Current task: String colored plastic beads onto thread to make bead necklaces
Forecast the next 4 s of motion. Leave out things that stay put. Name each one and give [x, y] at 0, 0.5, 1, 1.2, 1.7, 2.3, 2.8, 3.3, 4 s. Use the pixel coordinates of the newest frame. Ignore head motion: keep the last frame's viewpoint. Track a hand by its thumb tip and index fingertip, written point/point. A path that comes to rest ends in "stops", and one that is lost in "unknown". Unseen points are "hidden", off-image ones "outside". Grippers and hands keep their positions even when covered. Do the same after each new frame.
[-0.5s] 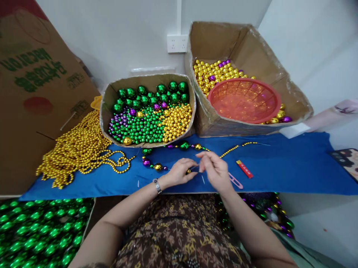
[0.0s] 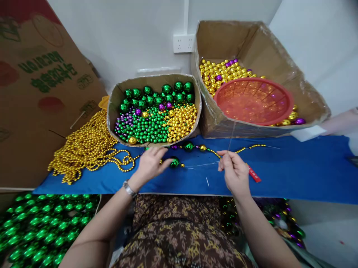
long beading needle: [231, 139] [197, 149] [175, 160] [178, 160] [181, 156] [180, 154] [177, 155] [180, 156] [182, 149]
large gold bead: [133, 140] [146, 142] [159, 144] [163, 145] [162, 139] [162, 139] hidden hidden hidden
large purple bead: [138, 112] [138, 112] [138, 112] [138, 112] [136, 111] [149, 124] [158, 139] [167, 145] [189, 157]
left hand: [170, 159]/[168, 150] [140, 141]/[141, 137] [155, 138]/[158, 138] [158, 139]/[163, 139] [149, 117]/[149, 112] [147, 121]/[151, 116] [156, 134]/[163, 133] [167, 142]/[170, 138] [167, 131]/[169, 128]
right hand: [225, 155]/[217, 153] [203, 163]/[196, 161] [188, 173]/[182, 171] [189, 173]/[184, 171] [193, 170]/[188, 168] [191, 166]/[185, 164] [190, 167]/[185, 165] [190, 166]/[187, 164] [195, 164]/[192, 165]

